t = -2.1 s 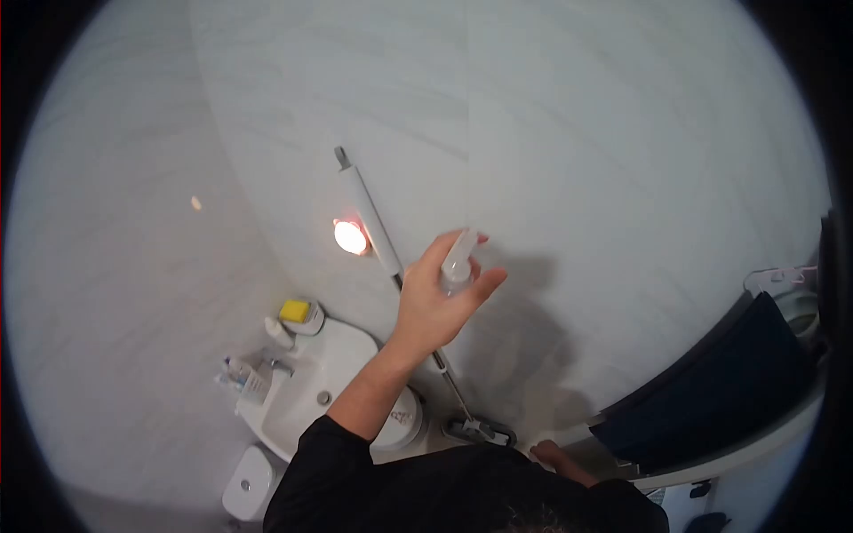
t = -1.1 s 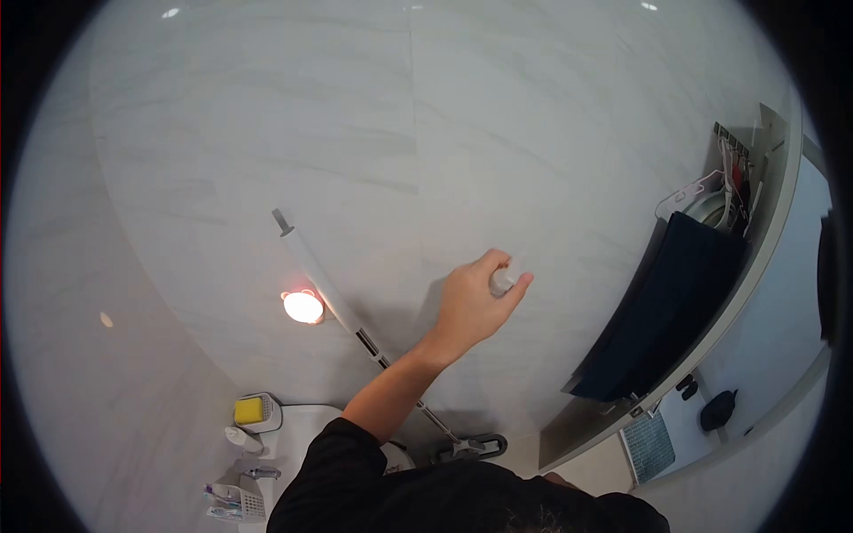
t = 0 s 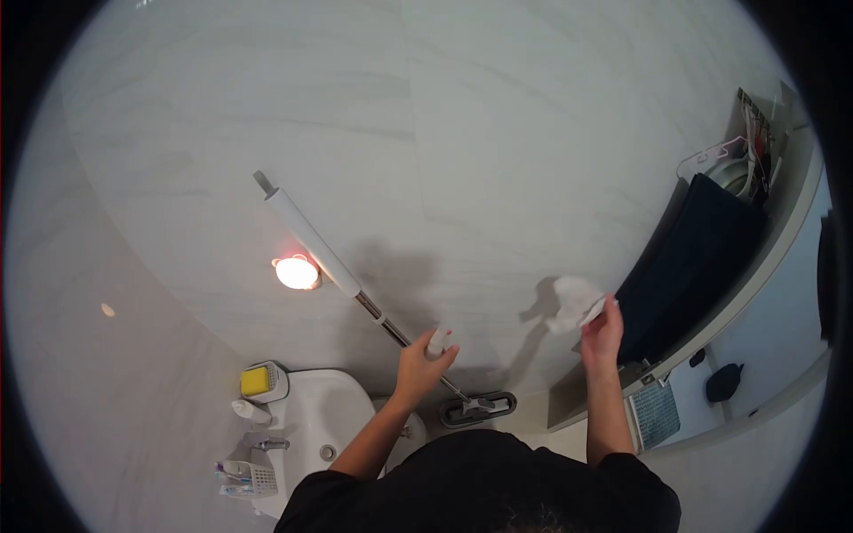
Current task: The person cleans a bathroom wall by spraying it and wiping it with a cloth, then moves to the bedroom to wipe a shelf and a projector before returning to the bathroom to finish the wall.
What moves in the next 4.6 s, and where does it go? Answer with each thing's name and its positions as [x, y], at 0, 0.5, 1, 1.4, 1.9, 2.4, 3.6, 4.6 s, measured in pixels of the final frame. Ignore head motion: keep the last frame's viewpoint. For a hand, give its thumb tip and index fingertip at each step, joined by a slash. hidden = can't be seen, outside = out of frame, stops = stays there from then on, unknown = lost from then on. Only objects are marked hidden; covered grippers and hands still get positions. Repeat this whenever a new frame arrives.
small clear spray bottle: [437, 344] [416, 391] [414, 387] [411, 390] [410, 388] [404, 395] [434, 394] [493, 401]
white wiping cloth: [574, 302] [462, 274] outside [431, 59] [414, 131] [475, 12] [527, 220] [556, 246]
left hand: [455, 347]/[447, 334] [433, 394]/[428, 384] [434, 390]/[429, 379] [430, 393]/[426, 382] [427, 391]/[424, 381] [421, 394]/[418, 386] [452, 394]/[448, 385] [511, 397]/[504, 388]
right hand: [605, 297]/[593, 293] [461, 294]/[441, 278] [431, 13]/outside [404, 124]/[371, 60] [406, 186]/[365, 151] [438, 59]/outside [500, 258]/[493, 219] [529, 274]/[525, 242]

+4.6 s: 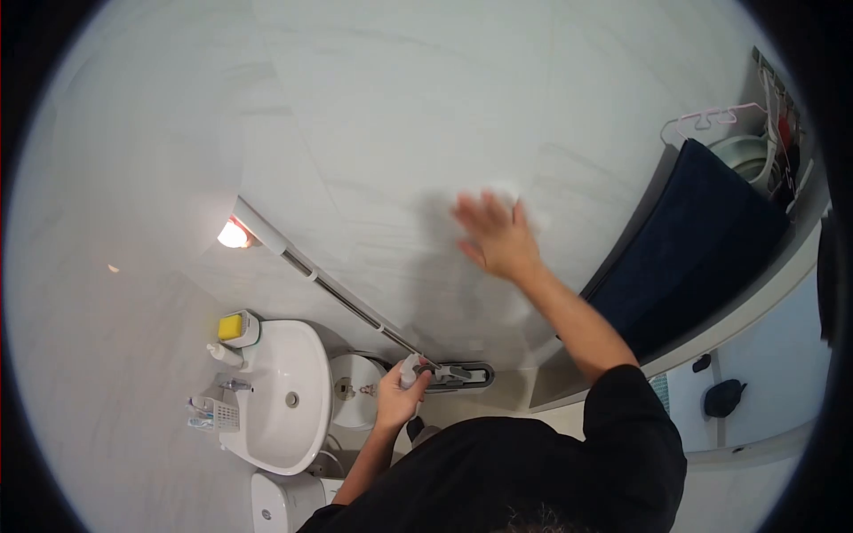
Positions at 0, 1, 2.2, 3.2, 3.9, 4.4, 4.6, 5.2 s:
small clear spray bottle: [409, 373] [419, 386] [410, 403] [434, 387] [595, 154] [572, 37] [544, 107] [512, 285]
white wiping cloth: [497, 213] hidden [526, 267] [626, 44] [518, 369] [546, 401] [546, 407] [550, 398]
left hand: [429, 374]/[425, 363] [437, 385]/[434, 376] [428, 401]/[422, 392] [452, 389]/[448, 380] [655, 171]/[625, 141] [628, 35]/[594, 49] [588, 107]/[560, 120] [530, 289]/[519, 290]
right hand: [464, 243]/[454, 207] [315, 33]/outside [507, 279]/[505, 255] [597, 49]/[618, 14] [528, 379]/[520, 365] [551, 407]/[545, 397] [551, 410]/[546, 410] [551, 392]/[550, 394]

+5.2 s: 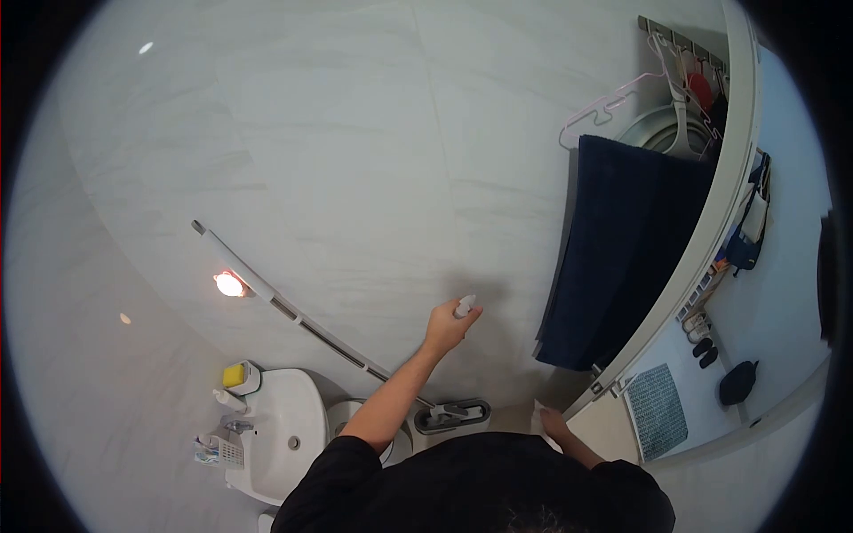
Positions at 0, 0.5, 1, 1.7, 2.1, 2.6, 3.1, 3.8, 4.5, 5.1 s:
small clear spray bottle: [464, 308] [435, 364] [392, 405] [407, 385] [406, 386] [398, 388] [400, 382] [414, 381] [410, 398] [404, 413]
white wiping cloth: [540, 418] [512, 298] [460, 185] outside outside [604, 22] outside [574, 39] [513, 119] [530, 268]
left hand: [479, 308]/[472, 312] [452, 361]/[451, 356] [403, 393]/[405, 393] [421, 375]/[422, 375] [420, 376]/[422, 376] [410, 379]/[412, 379] [411, 372]/[414, 373] [425, 372]/[428, 372] [418, 386]/[420, 386] [415, 401]/[418, 401]
right hand: [539, 412]/[539, 415] [513, 301]/[518, 278] [444, 201]/[438, 163] outside outside outside/[629, 11] outside outside [490, 117]/[541, 92] [521, 267]/[554, 251]

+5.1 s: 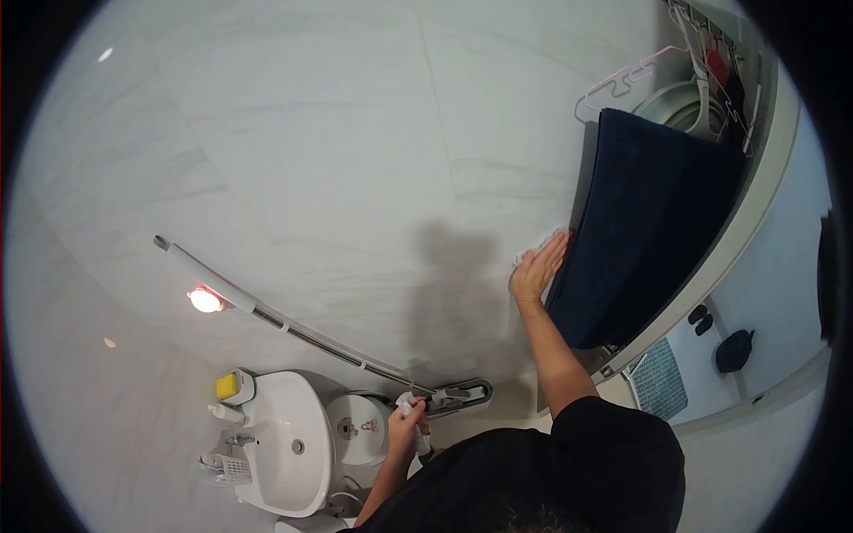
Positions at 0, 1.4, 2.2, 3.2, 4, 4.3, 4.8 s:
small clear spray bottle: [412, 416] [431, 397] [429, 407] [422, 399] [415, 404] [428, 396] [422, 400]
white wiping cloth: [537, 251] [467, 168] [558, 237] [432, 28] outside outside outside
left hand: [422, 402]/[424, 400] [442, 382]/[443, 381] [442, 392]/[443, 391] [433, 389]/[434, 387] [424, 392]/[426, 391] [439, 383]/[441, 382] [432, 385]/[435, 382]
right hand: [527, 250]/[562, 232] [430, 196]/[460, 146] [544, 240]/[572, 220] [397, 50]/outside outside outside outside

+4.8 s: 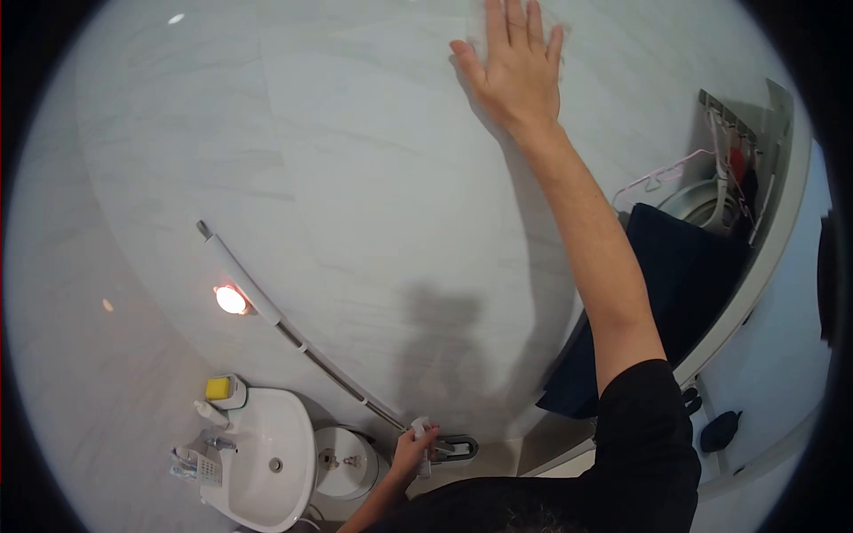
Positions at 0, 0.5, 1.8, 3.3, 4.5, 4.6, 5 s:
small clear spray bottle: [422, 442] [418, 445] [403, 472] [398, 466] [395, 467] [394, 462] [376, 469]
white wiping cloth: [517, 29] hidden hidden [573, 320] [460, 359] [441, 354] [350, 222]
left hand: [436, 430]/[438, 427] [431, 433]/[434, 435] [411, 457]/[413, 455] [407, 452]/[408, 450] [403, 453]/[404, 451] [405, 450]/[406, 448] [387, 455]/[389, 454]
right hand: [463, 45]/outside [340, 70]/[356, 10] [448, 209]/[442, 169] [570, 312]/[574, 313] [435, 374]/[447, 345] [431, 372]/[429, 345] [336, 241]/[317, 204]

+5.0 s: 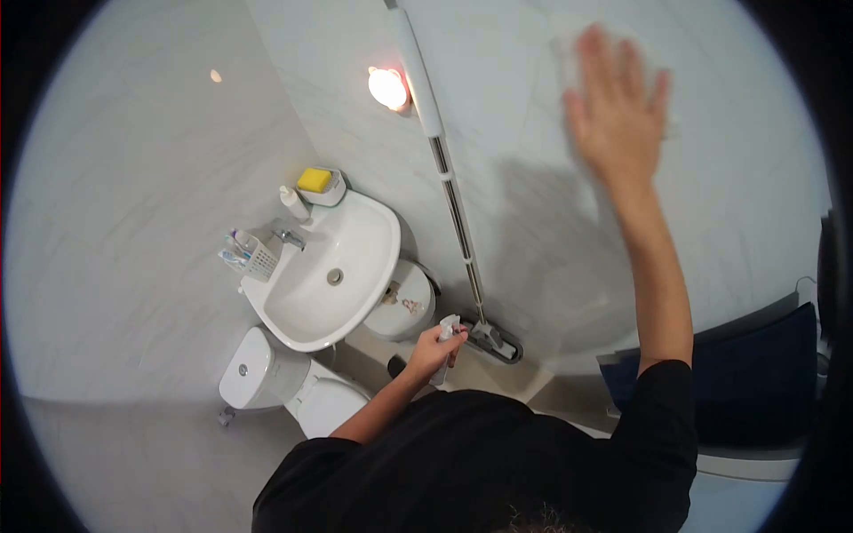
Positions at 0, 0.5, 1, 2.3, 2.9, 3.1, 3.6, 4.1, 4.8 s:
small clear spray bottle: [445, 342] [378, 296] [310, 264] [266, 265] [255, 276] [252, 280] [127, 110] [203, 46] [258, 78]
white wiping cloth: [610, 83] [504, 57] outside outside [297, 97] [324, 149] [358, 254] [377, 265] [376, 271]
left hand: [466, 335]/[467, 333] [390, 284]/[396, 283] [319, 248]/[328, 245] [270, 248]/[277, 244] [260, 259]/[269, 254] [256, 262]/[264, 256] [126, 95]/[133, 81] [190, 15]/[202, 21] [266, 49]/[268, 59]
right hand: [579, 90]/[584, 39] [502, 87]/[475, 42] outside outside [304, 106]/[293, 89] [315, 160]/[320, 151] [354, 242]/[361, 251] [379, 252]/[380, 260] [379, 261]/[377, 269]

